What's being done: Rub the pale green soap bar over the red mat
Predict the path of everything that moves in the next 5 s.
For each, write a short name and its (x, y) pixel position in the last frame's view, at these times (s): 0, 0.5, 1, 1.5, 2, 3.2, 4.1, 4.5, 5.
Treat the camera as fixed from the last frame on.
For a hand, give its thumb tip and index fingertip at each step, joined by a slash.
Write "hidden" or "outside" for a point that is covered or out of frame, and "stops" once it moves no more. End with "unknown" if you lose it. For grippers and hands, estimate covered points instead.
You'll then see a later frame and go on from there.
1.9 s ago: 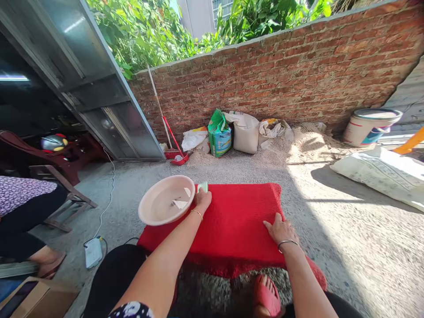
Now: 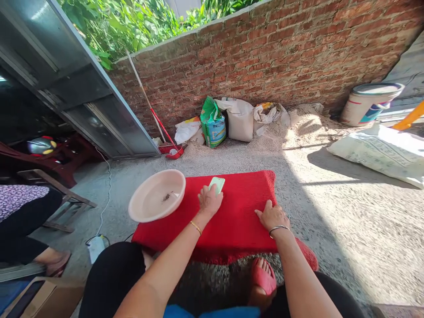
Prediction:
pale green soap bar: (216, 186) (242, 198) (231, 202) (223, 190) (224, 177) (209, 204) (202, 215) (191, 224) (220, 240)
left hand: (221, 193)/(215, 185) (245, 207)/(240, 196) (234, 214)/(229, 200) (228, 198)/(222, 188) (230, 182)/(223, 177) (213, 212)/(208, 201) (207, 227)/(201, 213) (194, 235)/(190, 221) (220, 256)/(219, 236)

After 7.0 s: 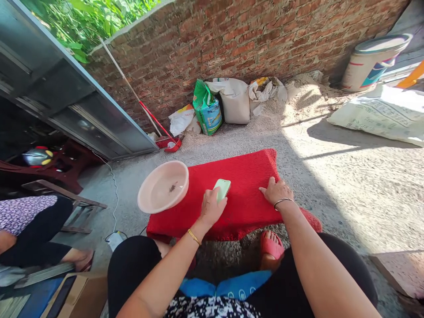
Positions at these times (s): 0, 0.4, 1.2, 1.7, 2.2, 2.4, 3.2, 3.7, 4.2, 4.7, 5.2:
pale green soap bar: (221, 190) (249, 207) (208, 254) (208, 283) (213, 287) (215, 269) (203, 243) (229, 249) (239, 221) (217, 220) (220, 222)
left hand: (224, 199)/(219, 188) (247, 221)/(247, 205) (201, 267)/(208, 259) (206, 295)/(205, 284) (213, 293)/(212, 284) (214, 283)/(219, 274) (186, 211)/(192, 208) (186, 212)/(192, 210) stops
right hand: (261, 186)/(272, 181) (261, 186)/(272, 182) (225, 237)/(229, 226) (202, 294)/(210, 271) (206, 297)/(209, 275) (213, 285)/(216, 262) (208, 252)/(201, 235) (236, 257)/(227, 238) (234, 229)/(242, 216) (217, 231)/(218, 216) (218, 231)/(222, 218)

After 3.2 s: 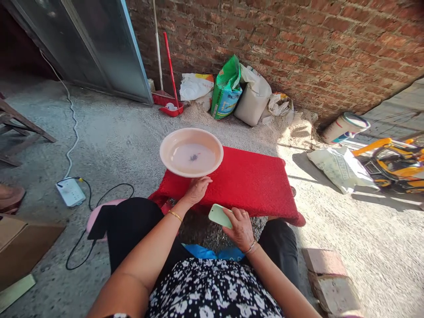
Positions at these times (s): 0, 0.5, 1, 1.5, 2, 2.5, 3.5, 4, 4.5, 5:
pale green soap bar: (221, 216) (243, 226) (258, 206) (237, 201) (242, 203) (282, 207) (227, 197) (271, 200) (275, 198) (229, 195)
right hand: (225, 225)/(222, 209) (247, 233)/(243, 217) (252, 212)/(259, 204) (237, 210)/(239, 197) (240, 210)/(244, 201) (274, 211)/(283, 207) (225, 206)/(228, 196) (265, 204)/(272, 201) (270, 202)/(277, 198) (228, 204)/(231, 195)

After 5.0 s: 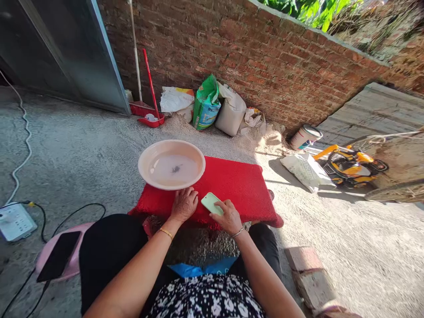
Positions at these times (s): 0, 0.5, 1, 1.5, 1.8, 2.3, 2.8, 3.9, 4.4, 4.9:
pale green soap bar: (213, 204) (262, 203) (245, 196) (216, 200) (254, 197) (211, 201) (264, 200) (209, 196) (254, 196) (244, 190)
left hand: (196, 197)/(199, 194) (197, 197)/(198, 194) (197, 197)/(198, 194) (197, 197)/(198, 194) (196, 197)/(198, 194) (207, 227)/(207, 224) (203, 222)/(204, 209) (199, 215)/(204, 209) stops
right hand: (213, 214)/(215, 204) (256, 205)/(263, 204) (241, 202)/(247, 196) (218, 209)/(219, 198) (249, 201)/(256, 198) (212, 211)/(214, 201) (258, 203)/(267, 204) (210, 205)/(211, 198) (249, 199)/(256, 199) (240, 195)/(246, 193)

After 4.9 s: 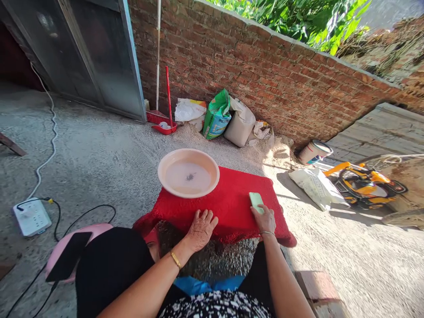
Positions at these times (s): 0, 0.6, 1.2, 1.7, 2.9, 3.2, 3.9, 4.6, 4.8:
pale green soap bar: (256, 203) (227, 204) (238, 204) (272, 207) (221, 210) (267, 214) (286, 222) (261, 199) (269, 206)
left hand: (210, 225)/(216, 219) (211, 225)/(215, 218) (211, 224)/(216, 218) (211, 224)/(216, 218) (205, 228)/(213, 221) (209, 219)/(209, 219) (209, 225)/(217, 209) (203, 222)/(211, 210) (203, 221)/(211, 209)
right hand: (252, 207)/(258, 206) (228, 213)/(229, 208) (237, 213)/(240, 209) (266, 207)/(273, 209) (221, 222)/(223, 216) (259, 218)/(264, 217) (281, 223)/(287, 225) (258, 204)/(263, 202) (264, 209)/(271, 209)

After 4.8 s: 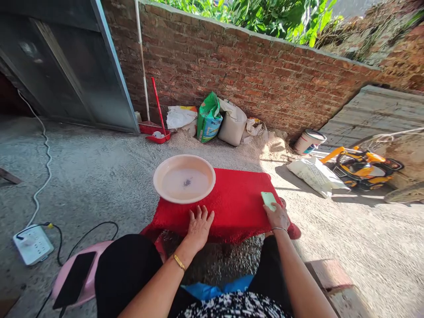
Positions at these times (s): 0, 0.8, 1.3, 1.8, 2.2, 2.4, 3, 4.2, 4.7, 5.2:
pale green soap bar: (269, 201) (243, 193) (244, 193) (239, 195) (243, 193) (244, 193) (256, 193) (254, 193) (264, 195) (263, 195)
right hand: (265, 205)/(272, 204) (240, 197)/(247, 194) (240, 197)/(247, 194) (237, 198)/(241, 194) (241, 198)/(246, 194) (242, 199)/(245, 194) (251, 197)/(258, 195) (250, 197)/(256, 194) (257, 198)/(265, 197) (258, 198)/(267, 197)

